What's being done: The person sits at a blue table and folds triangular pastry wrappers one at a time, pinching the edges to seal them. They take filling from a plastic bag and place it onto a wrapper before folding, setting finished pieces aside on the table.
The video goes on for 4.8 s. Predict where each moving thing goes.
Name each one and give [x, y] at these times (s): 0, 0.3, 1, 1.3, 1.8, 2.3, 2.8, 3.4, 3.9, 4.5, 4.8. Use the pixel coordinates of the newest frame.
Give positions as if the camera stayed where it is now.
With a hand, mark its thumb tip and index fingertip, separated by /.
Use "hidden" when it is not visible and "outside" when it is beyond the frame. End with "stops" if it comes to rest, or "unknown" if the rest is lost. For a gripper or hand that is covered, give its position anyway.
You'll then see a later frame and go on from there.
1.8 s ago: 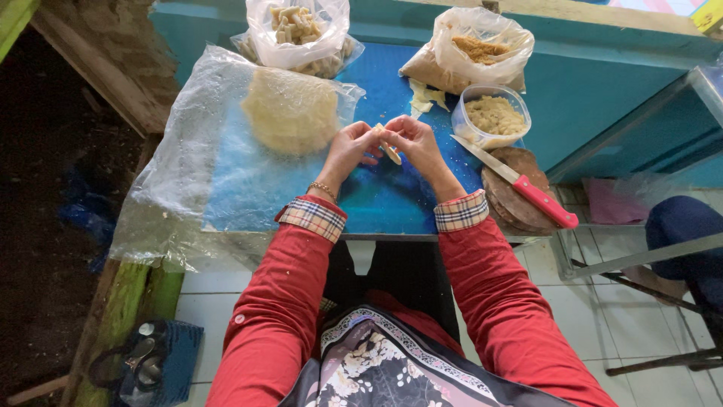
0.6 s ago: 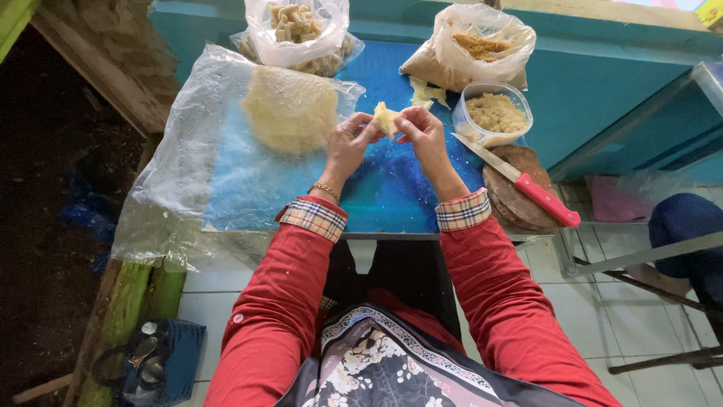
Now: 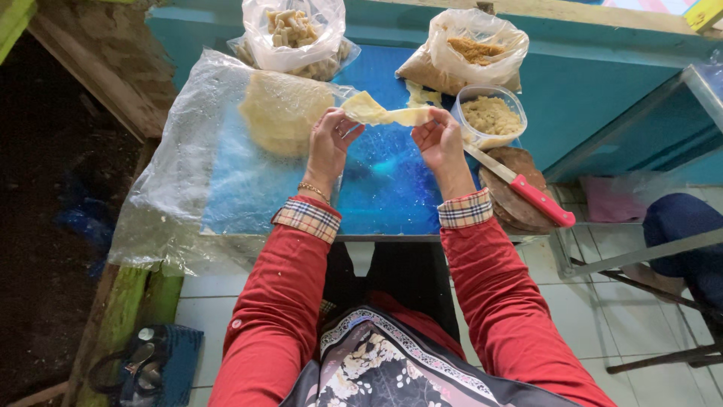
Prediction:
stack of pale yellow pastry wrappers: [366, 109] [359, 102] [381, 128] [383, 137] [382, 141] [384, 141] [382, 143] [387, 131] [387, 129] [386, 129] [382, 141]
thin pastry wrapper sheet: [409, 115] [435, 115] [400, 138] hidden hidden hidden hidden hidden hidden hidden hidden
left hand: [343, 104]/[346, 104] [330, 101]/[332, 100] [374, 117]/[379, 119] [373, 121]/[380, 129] [375, 123]/[379, 130] [378, 127]/[379, 135] [381, 133]/[375, 137] [372, 128]/[369, 128] [384, 135]/[378, 134] [385, 138]/[379, 138] [384, 133]/[376, 127]
right hand: [433, 102]/[427, 104] [447, 100]/[441, 99] [406, 120]/[408, 117] [389, 136]/[388, 133] [387, 138]/[387, 134] [388, 137]/[387, 134] [390, 137]/[384, 133] [405, 120]/[402, 110] [397, 127]/[393, 130] [395, 129]/[390, 131] [393, 133]/[390, 136]

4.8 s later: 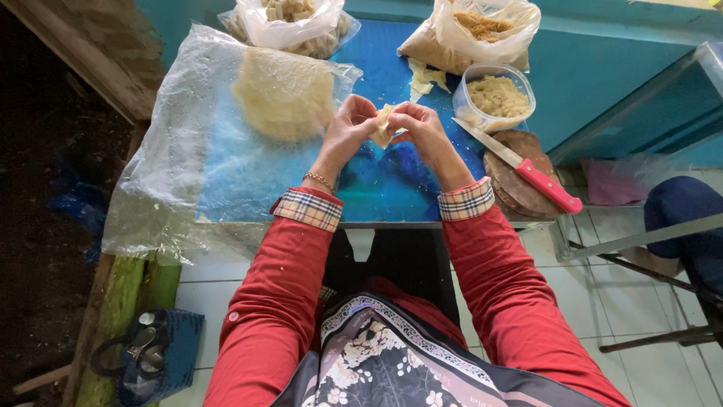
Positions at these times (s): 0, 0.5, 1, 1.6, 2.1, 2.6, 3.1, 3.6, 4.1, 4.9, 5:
stack of pale yellow pastry wrappers: [383, 123] [379, 117] [381, 107] [379, 105] [378, 109] [368, 105] [366, 105] [359, 101] [367, 100] stops
thin pastry wrapper sheet: hidden hidden hidden hidden hidden hidden [386, 111] [397, 104] [432, 109] [388, 130] [387, 135]
left hand: [385, 115]/[377, 108] [371, 116]/[370, 103] [378, 107]/[373, 100] [365, 105]/[362, 94] [380, 108]/[367, 93] [376, 109]/[364, 91] [369, 115]/[362, 90] [359, 109]/[350, 81] [354, 102]/[347, 76] stops
right hand: [395, 115]/[391, 118] [395, 116]/[393, 118] [375, 130]/[385, 115] [409, 103]/[404, 103] [387, 113]/[387, 110] [388, 115]/[380, 112] [380, 115]/[381, 109] [416, 100]/[415, 97] [434, 106]/[435, 101] [387, 136]/[402, 135] [394, 127]/[403, 127]

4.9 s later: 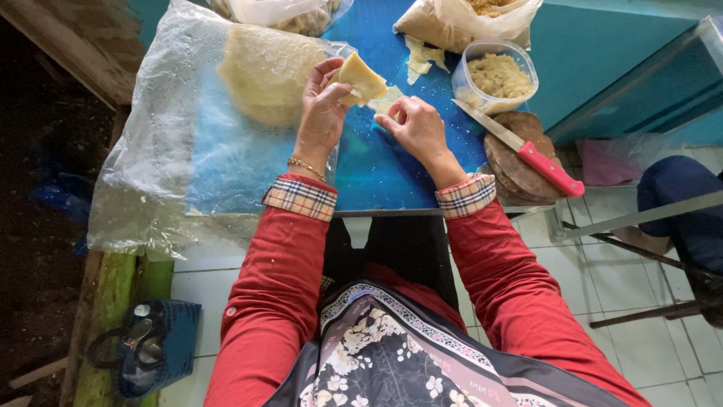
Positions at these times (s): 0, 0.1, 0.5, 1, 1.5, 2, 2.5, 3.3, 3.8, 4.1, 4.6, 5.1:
stack of pale yellow pastry wrappers: [361, 80] [362, 79] [372, 91] [380, 98] [368, 87] [364, 81] [363, 81] [379, 91] [387, 111] [388, 112] stops
thin pastry wrapper sheet: hidden hidden hidden hidden [426, 90] [391, 128] stops
left hand: [348, 84]/[339, 55] [350, 84]/[340, 56] [374, 96]/[371, 77] [368, 94]/[371, 78] [354, 84]/[352, 65] [347, 80]/[344, 61] [349, 78]/[346, 58] [369, 90]/[373, 79] [382, 105]/[380, 94] [385, 104]/[381, 97] [393, 118]/[386, 107] [393, 114]/[385, 102]
right hand: [382, 119]/[397, 118] [389, 110]/[398, 110] [380, 113]/[392, 99] [400, 99]/[398, 96] [436, 81]/[432, 80] [401, 127]/[397, 122] [407, 114]/[415, 113] [379, 113]/[390, 99] [399, 107]/[395, 103] [403, 105]/[399, 102] [407, 102]/[403, 99] [408, 102]/[403, 99]

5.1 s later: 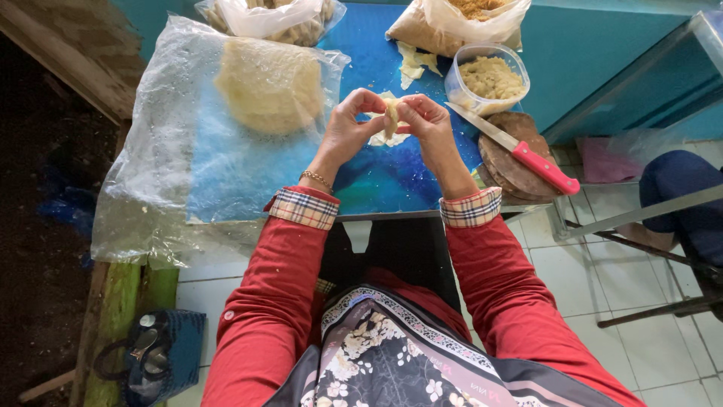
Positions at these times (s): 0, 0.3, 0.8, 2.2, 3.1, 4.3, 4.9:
stack of pale yellow pastry wrappers: [390, 118] [381, 123] [388, 100] [428, 107] [396, 128] stops
left hand: [389, 118]/[381, 107] [383, 107]/[377, 107] [383, 107]/[381, 101] [355, 69]/[352, 51] [385, 122]/[392, 118] [392, 118]/[396, 116] [396, 123]/[394, 119]
right hand: [403, 106]/[399, 103] [394, 111]/[391, 108] [400, 107]/[403, 101] [440, 99]/[440, 91] [418, 112]/[412, 108] [408, 120]/[401, 119] [405, 121]/[403, 120]

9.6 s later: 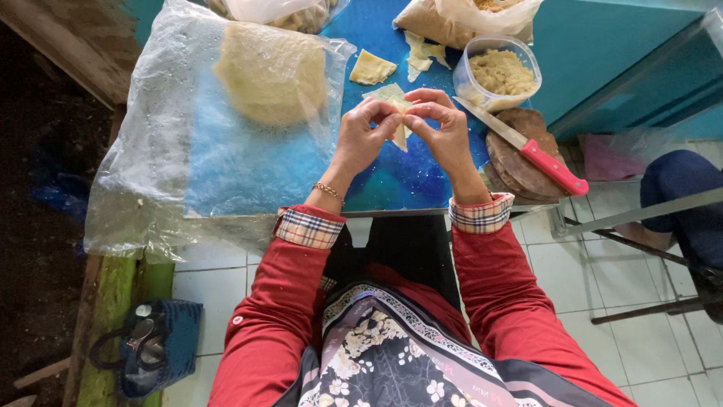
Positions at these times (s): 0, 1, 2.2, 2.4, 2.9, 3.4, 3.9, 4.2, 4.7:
stack of pale yellow pastry wrappers: [401, 129] [398, 128] [391, 123] [386, 134] [389, 127] [373, 108] stops
thin pastry wrapper sheet: hidden hidden hidden hidden [393, 148] [398, 188] [390, 143] stops
left hand: [399, 117]/[396, 117] [397, 115]/[396, 117] [390, 109]/[387, 107] [394, 117]/[391, 113] [382, 113]/[380, 111] [361, 93]/[359, 90] stops
right hand: [408, 120]/[406, 115] [411, 118]/[406, 115] [406, 119]/[411, 98] [397, 128]/[397, 109] [405, 163]/[409, 162] [412, 170]/[410, 166] [401, 128]/[395, 126] [397, 130]/[392, 123] [395, 158]/[395, 155]

